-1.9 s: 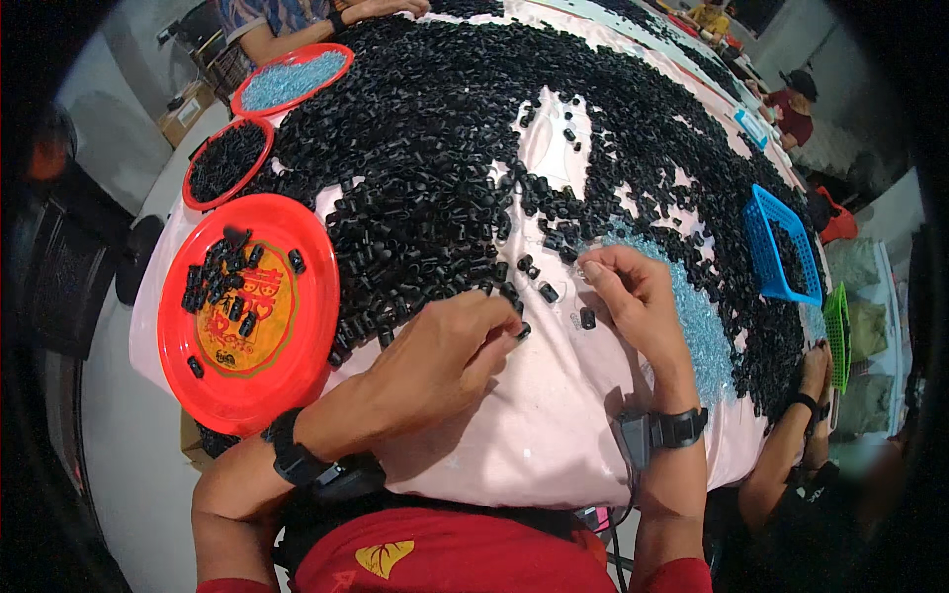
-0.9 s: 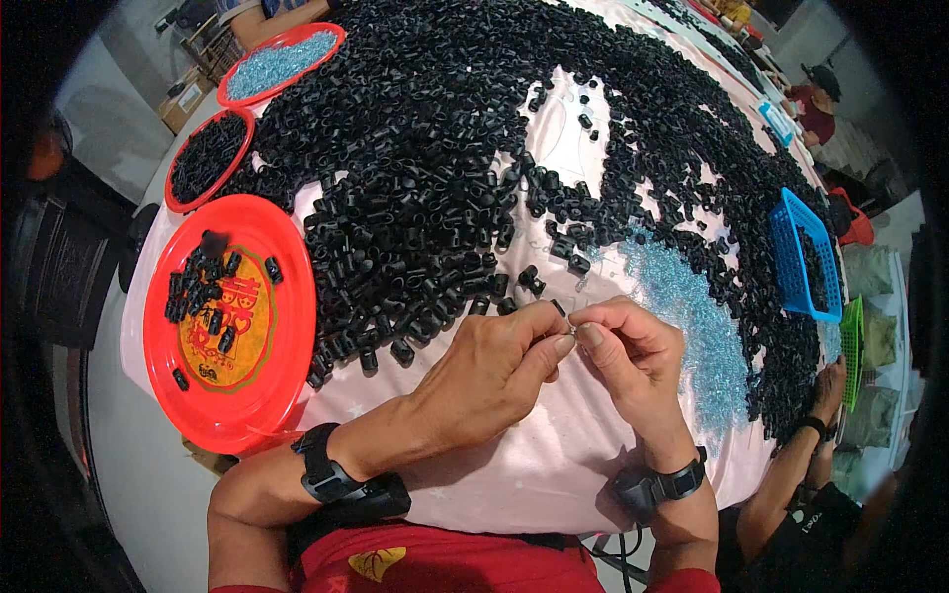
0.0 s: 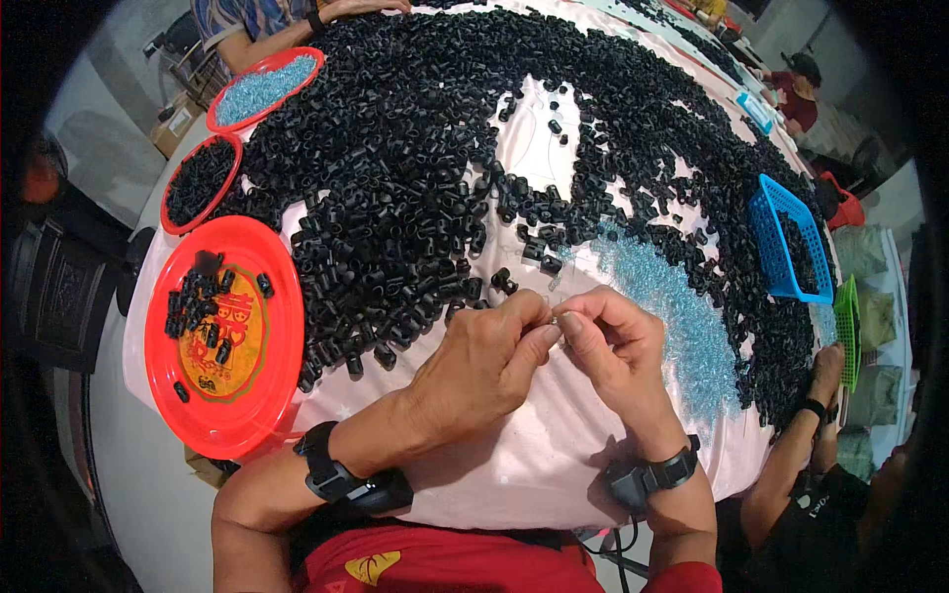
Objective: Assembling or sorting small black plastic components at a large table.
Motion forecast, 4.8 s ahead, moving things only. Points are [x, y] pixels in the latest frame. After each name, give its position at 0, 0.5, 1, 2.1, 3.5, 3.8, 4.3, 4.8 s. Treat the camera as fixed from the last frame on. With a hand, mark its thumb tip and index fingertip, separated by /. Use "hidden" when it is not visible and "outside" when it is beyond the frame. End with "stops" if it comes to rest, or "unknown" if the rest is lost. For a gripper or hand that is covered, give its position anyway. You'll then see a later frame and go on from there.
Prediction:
small black plastic insert: [553, 317] [601, 300] hidden hidden hidden hidden hidden hidden
black plastic shell: hidden hidden hidden [481, 310] [501, 315] [501, 310] [514, 305] [505, 306]
left hand: [551, 327]/[535, 333] [536, 310]/[533, 337] [479, 301]/[482, 298] [493, 325]/[496, 290] [498, 321]/[504, 293] [499, 322]/[497, 294] [503, 312]/[519, 300] [497, 312]/[513, 295]
right hand: [565, 320]/[557, 318] [590, 297]/[587, 272] [579, 299]/[577, 294] [563, 332]/[558, 317] [519, 313]/[505, 292] [518, 308]/[507, 285] [526, 305]/[518, 285] [533, 313]/[507, 287]

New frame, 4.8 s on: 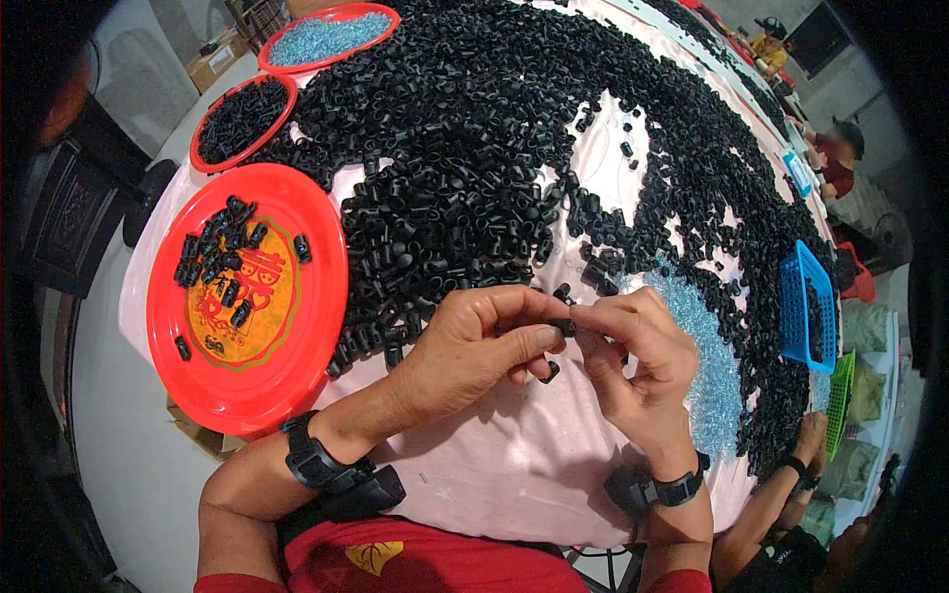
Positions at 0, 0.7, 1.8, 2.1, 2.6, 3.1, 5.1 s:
small black plastic insert: hidden [563, 299] [569, 326] [575, 331] [566, 328] [562, 337] hidden
black plastic shell: [564, 328] [525, 272] [556, 327] [552, 326] [551, 329] [551, 337] hidden
left hand: [556, 333]/[568, 317] [507, 277]/[521, 261] [549, 336]/[554, 328] [552, 335]/[558, 322] [546, 341]/[555, 322] [540, 349]/[550, 330] [556, 339]/[560, 341]
right hand: [587, 340]/[575, 311] [580, 319]/[576, 294] [575, 338]/[566, 314] [581, 340]/[577, 314] [577, 339]/[573, 318] [575, 344]/[569, 326] [551, 368]/[561, 321]

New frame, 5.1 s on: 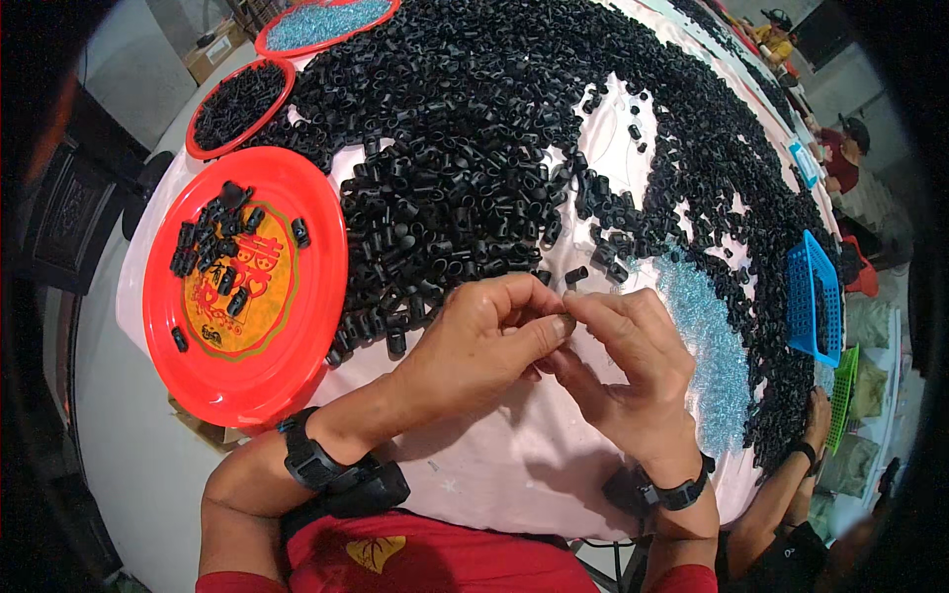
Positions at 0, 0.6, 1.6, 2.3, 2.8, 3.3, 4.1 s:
black plastic shell: hidden [575, 319] [579, 323] [587, 325] [578, 317] [592, 316] [273, 195]
left hand: [566, 320]/[569, 322] [572, 314]/[581, 326] [571, 313]/[590, 345] [579, 322]/[593, 344] [581, 334]/[570, 334] [553, 291]/[565, 310] [251, 189]/[290, 205]
right hand: [561, 350]/[572, 301] [552, 350]/[567, 284] [554, 345]/[567, 291] [560, 344]/[575, 279] [560, 343]/[569, 286] [564, 331]/[583, 281] [534, 383]/[529, 361]

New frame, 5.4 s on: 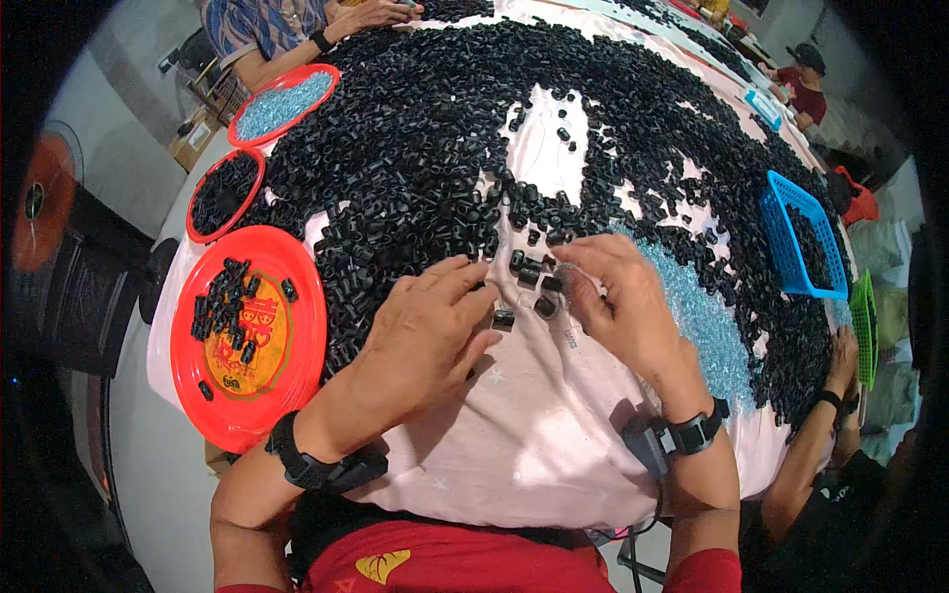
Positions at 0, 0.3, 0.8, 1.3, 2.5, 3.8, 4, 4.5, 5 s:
black plastic shell: hidden hidden hidden hidden hidden [532, 265] [522, 274] [510, 320] [499, 308]
left hand: [490, 343]/[498, 286] [520, 345]/[539, 287] [510, 325]/[506, 309] [517, 334]/[527, 310] [555, 299]/[565, 305] [518, 270]/[525, 248] [512, 283]/[515, 264] [501, 334]/[506, 315] [503, 317]/[518, 300]
right hand: [580, 278]/[564, 257] [583, 279]/[579, 270] [595, 277]/[596, 273] [565, 336]/[572, 322] [569, 288]/[567, 293] [570, 295]/[572, 289] [571, 292]/[574, 287] [545, 317]/[541, 307] [545, 325]/[542, 307]

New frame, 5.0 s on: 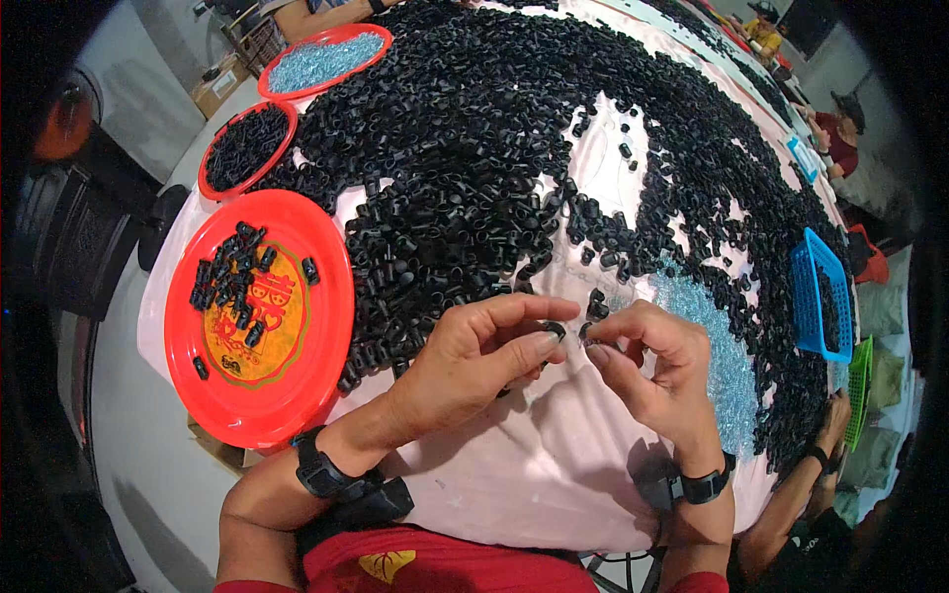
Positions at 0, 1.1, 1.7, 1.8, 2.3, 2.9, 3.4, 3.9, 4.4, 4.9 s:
small black plastic insert: hidden hidden hidden hidden hidden [614, 320] [592, 333] [602, 329] [580, 340] [582, 337]
black plastic shell: [552, 331] [574, 351] [539, 309] [537, 303] [535, 306] [561, 335] [581, 344] [573, 341] stops
left hand: [558, 342]/[570, 324] [554, 345]/[575, 339] [518, 308]/[534, 297] [518, 307]/[532, 295] [518, 308]/[542, 296] [549, 340]/[566, 329] [571, 348]/[588, 342] [564, 349]/[576, 333] stops
right hand: [594, 354]/[593, 335] [595, 363]/[583, 334] [628, 329]/[619, 301] [625, 328]/[616, 307] [614, 320]/[598, 290] [606, 332]/[603, 306] [602, 345]/[590, 317] [609, 344]/[598, 318] [595, 343]/[586, 325] [593, 348]/[584, 324]

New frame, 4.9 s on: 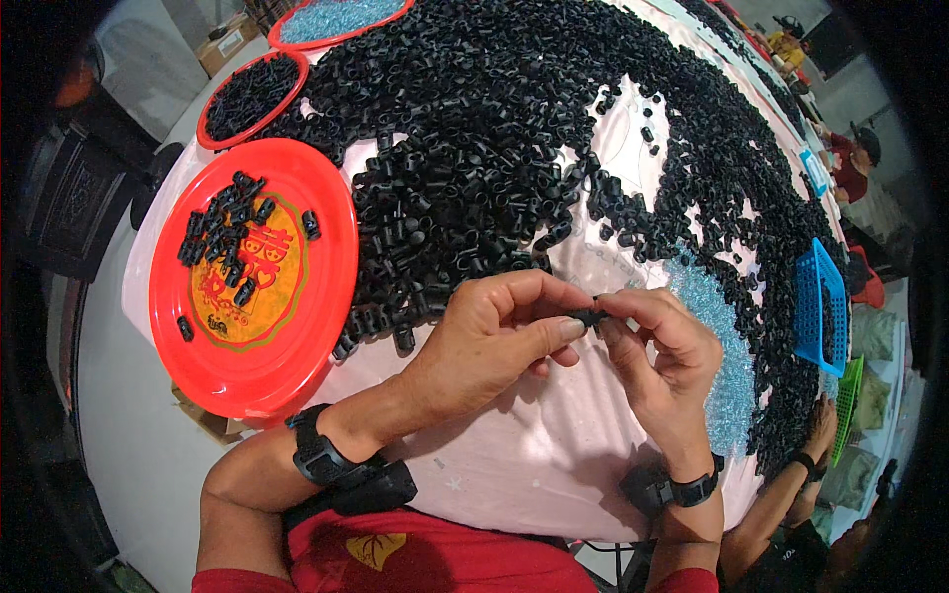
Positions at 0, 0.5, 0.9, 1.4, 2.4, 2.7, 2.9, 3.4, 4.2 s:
black plastic shell: [583, 317] [578, 325] [583, 332] [582, 337] [583, 329] [587, 330] [590, 329] [596, 328] [580, 342]
left hand: [576, 327]/[587, 305] [573, 337]/[583, 314] [573, 339]/[583, 326] [573, 348]/[578, 336] [581, 335]/[587, 326] [584, 328]/[591, 331] [588, 330]/[591, 337] [590, 322]/[601, 342] [580, 332]/[591, 365]
right hand: [608, 329]/[603, 302] [601, 333]/[599, 312] [602, 340]/[602, 320] [601, 347]/[604, 335] [600, 350]/[601, 314] [581, 357]/[596, 313] [575, 362]/[595, 307] [575, 356]/[594, 299] [562, 365]/[585, 315]

